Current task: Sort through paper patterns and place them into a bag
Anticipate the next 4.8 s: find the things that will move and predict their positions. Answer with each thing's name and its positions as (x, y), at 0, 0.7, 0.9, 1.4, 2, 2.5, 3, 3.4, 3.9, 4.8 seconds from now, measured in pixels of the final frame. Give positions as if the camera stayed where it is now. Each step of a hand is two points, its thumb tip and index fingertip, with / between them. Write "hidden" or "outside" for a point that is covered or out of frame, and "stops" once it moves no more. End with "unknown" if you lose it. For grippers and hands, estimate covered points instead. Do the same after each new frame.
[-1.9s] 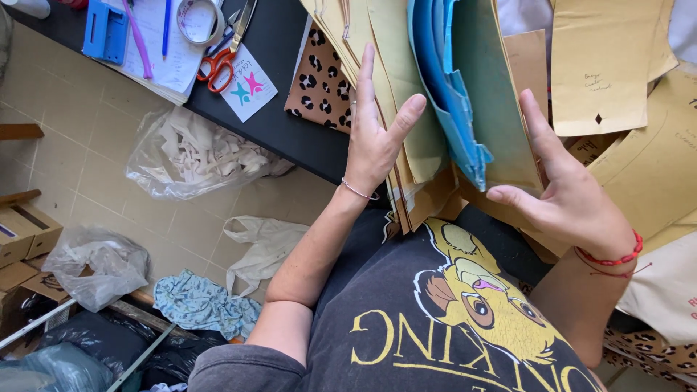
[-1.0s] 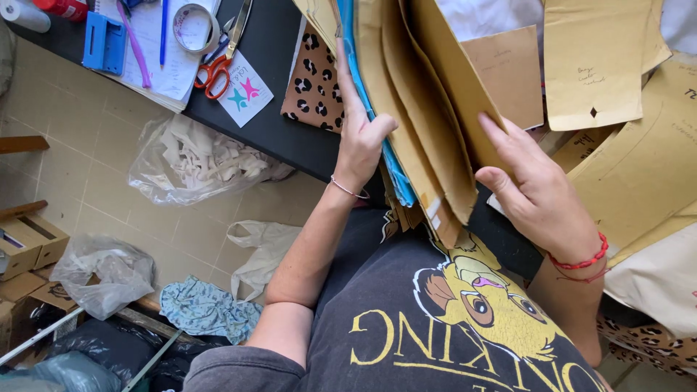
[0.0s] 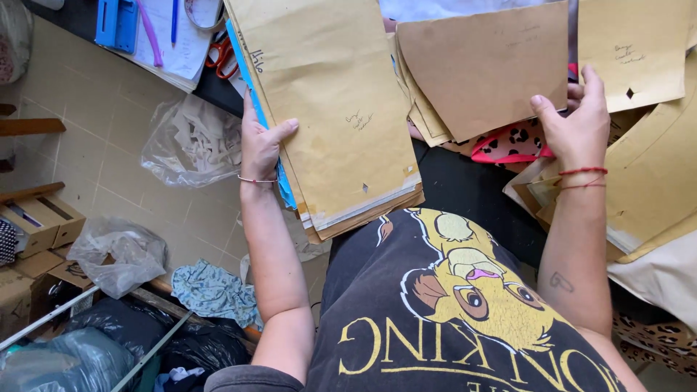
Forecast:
thick stack of tan and blue paper patterns: (327, 109) (303, 135) (305, 126) (309, 108) (300, 123) (309, 110) (307, 116) (356, 126) (357, 130) (371, 121)
brown paper pattern pieces: (485, 71) (354, 99) (337, 126) (365, 110) (370, 103) (382, 99) (380, 97) (400, 94) (408, 130) (422, 132)
yellow paper patterns with diamond hole: (632, 52) (632, 52) (632, 52) (632, 52) (605, 6) (657, 29) (522, 64) (430, 45) (462, 73) (513, 68)
left hand: (295, 120)/(252, 84) (279, 112)/(268, 88) (287, 113)/(263, 88) (310, 117)/(244, 85) (320, 126)/(255, 75) (326, 124)/(286, 74) (332, 128)/(296, 72) (353, 133)/(318, 46) (392, 129)/(315, 60) (390, 123)/(348, 56)
right hand: (532, 99)/(581, 66) (424, 147)/(428, 156) (406, 177)/(396, 171) (555, 83)/(589, 25) (637, 20)/outside (569, 37)/outside (571, 72)/outside (401, 147)/(425, 83) (411, 157)/(463, 90) (417, 155)/(495, 89)

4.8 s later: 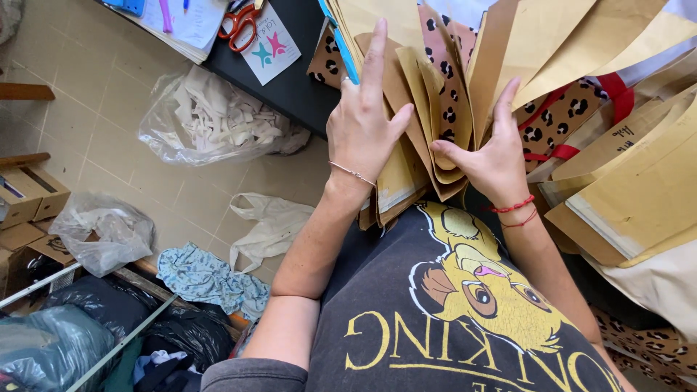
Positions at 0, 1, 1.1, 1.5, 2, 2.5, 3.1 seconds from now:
thick stack of tan and blue paper patterns: (397, 98) (412, 97) (405, 90) (428, 70) outside outside outside
yellow paper patterns with diamond hole: (555, 49) (452, 41) (459, 23) (458, 68) outside outside outside
left hand: (410, 106)/(379, 28) (465, 88)/(345, 8) (466, 92)/(361, 6) (399, 139)/(402, 70) outside outside (601, 178)/(599, 149)
right hand: (434, 141)/(521, 78) (452, 154)/(467, 85) (436, 157)/(437, 92) (456, 80)/(463, 59) outside outside outside

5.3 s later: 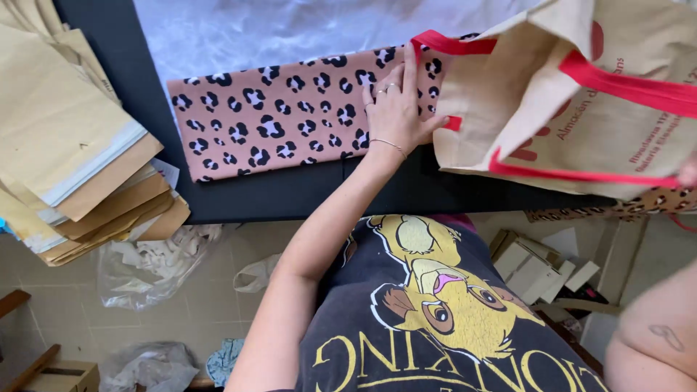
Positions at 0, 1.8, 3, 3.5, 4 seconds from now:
beige tote bag with red handles: hidden outside (274, 322) (317, 297) (399, 370)
left hand: (446, 118)/(405, 50) outside/(443, 372) outside (341, 386)/(335, 364) (377, 356)/(380, 343)

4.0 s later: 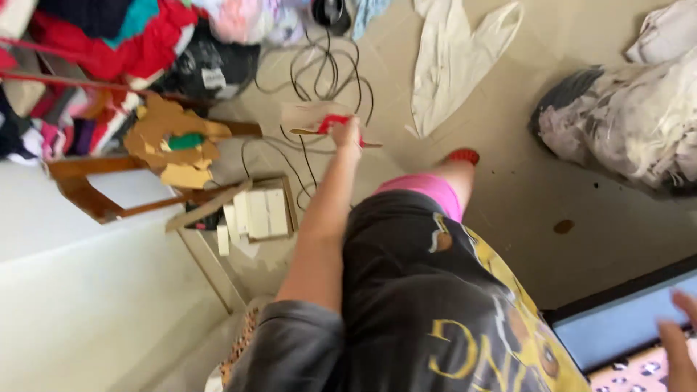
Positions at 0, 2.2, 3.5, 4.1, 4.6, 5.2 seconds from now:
beige tote bag with red handles: (321, 120) (295, 90) stops
white plastic bag: (457, 60) outside outside outside outside outside
left hand: (350, 115)/(351, 122) outside outside outside outside outside

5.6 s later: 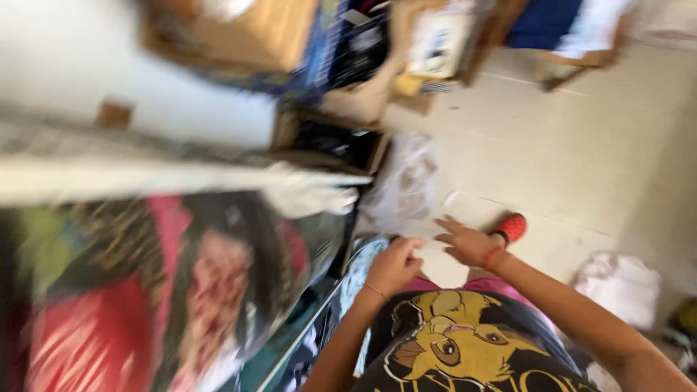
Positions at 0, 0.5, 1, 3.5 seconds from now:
left hand: (421, 263)/(424, 242) outside outside outside
right hand: (447, 251)/(437, 239) outside outside outside

